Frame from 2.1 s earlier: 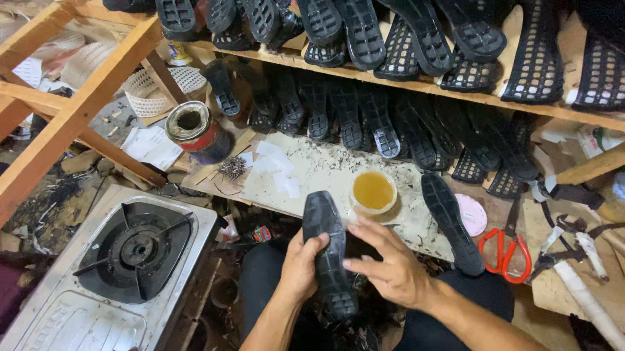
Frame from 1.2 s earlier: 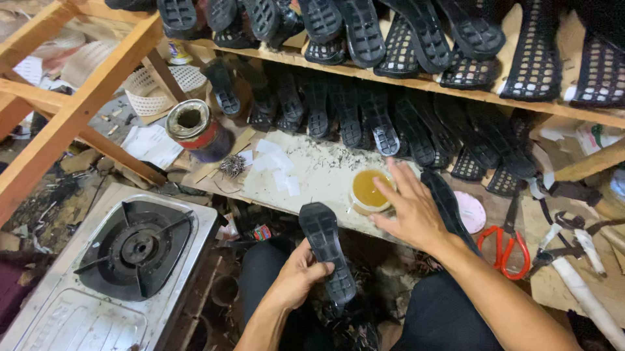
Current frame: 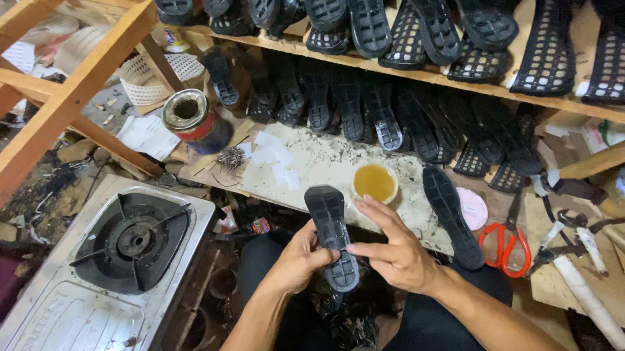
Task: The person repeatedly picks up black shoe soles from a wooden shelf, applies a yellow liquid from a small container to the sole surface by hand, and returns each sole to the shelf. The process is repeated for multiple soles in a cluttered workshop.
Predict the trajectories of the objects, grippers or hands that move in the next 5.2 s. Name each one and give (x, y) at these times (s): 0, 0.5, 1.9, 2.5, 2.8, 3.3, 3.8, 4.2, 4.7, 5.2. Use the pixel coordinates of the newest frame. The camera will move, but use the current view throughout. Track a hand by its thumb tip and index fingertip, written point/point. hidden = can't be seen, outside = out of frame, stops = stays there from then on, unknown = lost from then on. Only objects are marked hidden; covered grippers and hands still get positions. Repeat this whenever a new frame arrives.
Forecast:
black rubber shoe sole: (332, 238) (315, 215) (344, 253) (332, 246) (323, 252) (341, 250) (337, 240) (329, 236) (320, 215) (339, 244)
left hand: (336, 255)/(339, 224) (335, 236)/(325, 208) (338, 249)/(347, 219) (323, 234)/(332, 219) (322, 245)/(325, 224) (339, 254)/(346, 221) (340, 255)/(342, 220) (329, 254)/(333, 213) (331, 238)/(321, 201) (331, 272)/(344, 229)
right hand: (373, 257)/(350, 255) (357, 265)/(346, 253) (369, 243)/(355, 223) (380, 219)/(367, 206) (371, 215)/(375, 187) (372, 255)/(349, 241) (363, 259)/(357, 235) (372, 257)/(352, 246) (371, 255)/(357, 248) (387, 254)/(367, 218)

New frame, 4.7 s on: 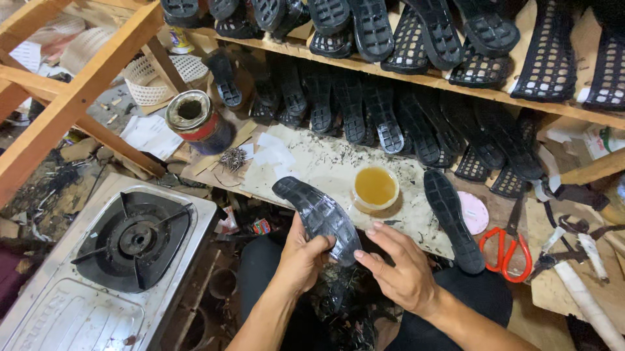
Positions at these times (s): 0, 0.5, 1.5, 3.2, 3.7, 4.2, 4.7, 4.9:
black rubber shoe sole: (320, 216) (339, 247) outside (544, 35) stops
black rubber shoe sole: hidden hidden outside (602, 184) (328, 275) (321, 269) (341, 271) (338, 262)
left hand: (331, 240)/(322, 203) (331, 274)/(344, 231) (277, 242)/(278, 225) (361, 288)/(377, 267) (324, 249)/(330, 250) (317, 248)/(328, 240) (340, 252)/(352, 238) (335, 243)/(347, 232)
right hand: (372, 257)/(357, 250) (387, 257)/(367, 221) (561, 72)/outside (585, 227)/outside (370, 214)/(380, 187) (379, 210)/(382, 192) (374, 248)/(356, 228) (377, 259)/(355, 255)

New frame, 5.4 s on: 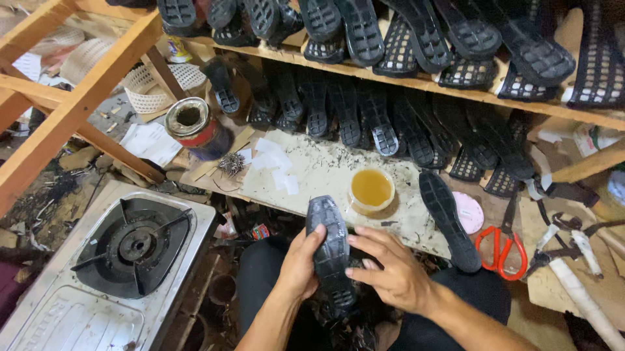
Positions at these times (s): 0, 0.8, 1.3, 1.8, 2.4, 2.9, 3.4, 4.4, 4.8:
black rubber shoe sole: (330, 253) (321, 247) (342, 257) (326, 237) (321, 223) (342, 267) (330, 254) (337, 251) (328, 252)
left hand: (319, 228)/(334, 223) (320, 249)/(329, 239) (339, 272)/(349, 244) (329, 255)/(334, 229) (331, 233)/(326, 211) (301, 248)/(333, 243) (329, 257)/(330, 229) (336, 250)/(338, 221) (327, 258)/(327, 224)
right hand: (363, 266)/(344, 263) (369, 219)/(375, 188) (368, 262)/(350, 234) (368, 268)/(348, 267) (358, 268)/(346, 256) (388, 223)/(396, 174) (369, 216)/(375, 192) (373, 248)/(351, 247) (366, 222)/(367, 190)

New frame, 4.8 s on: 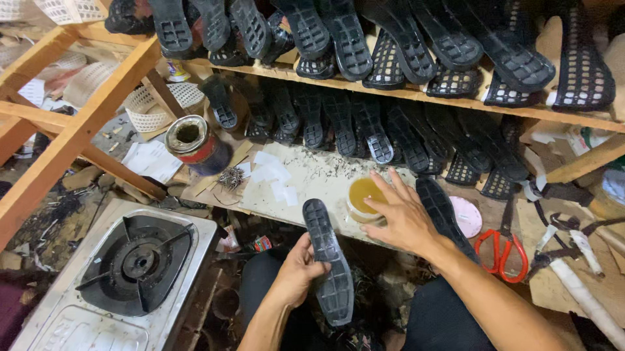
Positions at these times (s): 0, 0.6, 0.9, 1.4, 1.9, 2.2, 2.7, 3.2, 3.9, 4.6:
black rubber shoe sole: (329, 261) (341, 262) (331, 248) (340, 255) (328, 235) (322, 230) (352, 296) (365, 292) (583, 38) (597, 30)
left hand: (328, 267)/(328, 234) (340, 276)/(346, 235) (334, 265)/(333, 226) (340, 275)/(344, 234) (337, 252)/(330, 217) (335, 245)/(323, 215) (331, 319)/(362, 293) (316, 330)/(347, 314) (281, 262)/(281, 240) (280, 260)/(282, 242)
right hand: (366, 230)/(365, 198) (374, 270)/(350, 257) (379, 272)/(360, 267) (373, 257)/(353, 239) (377, 266)/(355, 250) (365, 277)/(345, 269) (395, 277)/(358, 231) (408, 291)/(370, 237) (594, 101)/outside outside

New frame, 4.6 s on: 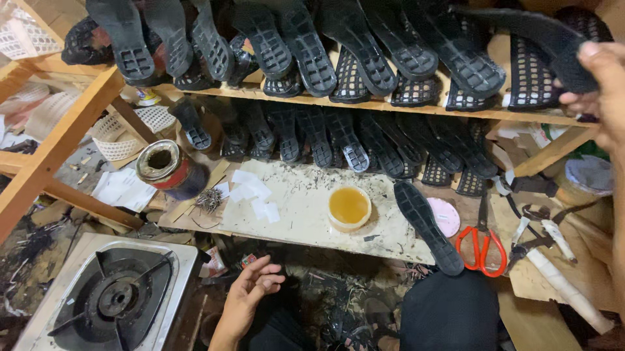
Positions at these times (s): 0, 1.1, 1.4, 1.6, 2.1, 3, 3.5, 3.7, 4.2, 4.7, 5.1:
black rubber shoe sole: (458, 49) (458, 49) (458, 49) (458, 49) (458, 49) (459, 50) (459, 64) stops
black rubber shoe sole: (535, 37) (526, 47) (518, 50) (510, 59) (502, 59) (519, 61) stops
black rubber shoe sole: (428, 227) (428, 227) (428, 227) (428, 227) (428, 227) (428, 227) (428, 227) (423, 223) (383, 234) (303, 299) (314, 291)
left hand: (267, 279)/(268, 260) (281, 286)/(282, 265) (282, 286)/(284, 267) (283, 286)/(284, 267) (284, 288)/(285, 266) (284, 289)/(285, 268) (284, 291)/(286, 270) (289, 292)/(292, 271) (342, 305)/(347, 262) (293, 277)/(304, 272) (310, 271)/(319, 256)
right hand: (586, 57)/(578, 56) (541, 98)/(583, 55) (539, 105)/(575, 64) (525, 108)/(557, 69) (525, 107)/(541, 68) (465, 90)/(481, 50) (437, 182)/(448, 150) (417, 242)/(423, 209) (396, 273)/(404, 243) (345, 237)/(346, 207) (362, 254)/(357, 240)

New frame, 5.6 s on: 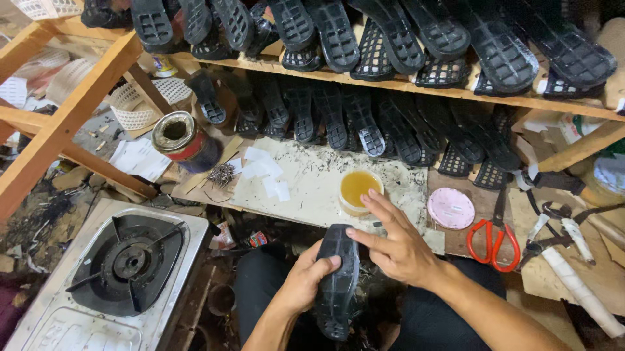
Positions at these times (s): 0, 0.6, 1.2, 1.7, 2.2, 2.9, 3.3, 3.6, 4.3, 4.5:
black rubber shoe sole: (337, 281) (322, 254) (318, 255) (335, 257) (322, 242) (311, 224) (350, 267) (335, 261) (343, 267) (342, 263)
left hand: (337, 260)/(346, 241) (306, 226)/(317, 218) (314, 261)/(316, 244) (337, 269)/(340, 238) (326, 259)/(328, 227) (335, 258)/(316, 219) (321, 272)/(343, 248) (338, 266)/(338, 233) (343, 268)/(352, 232) (341, 264)/(347, 229)
right hand: (374, 246)/(349, 234) (346, 280)/(340, 248) (361, 219)/(363, 191) (364, 270)/(341, 249) (367, 270)/(352, 271) (356, 254)/(360, 216) (365, 229)/(361, 182) (356, 211)/(362, 182) (378, 230)/(358, 214) (376, 238)/(353, 230)

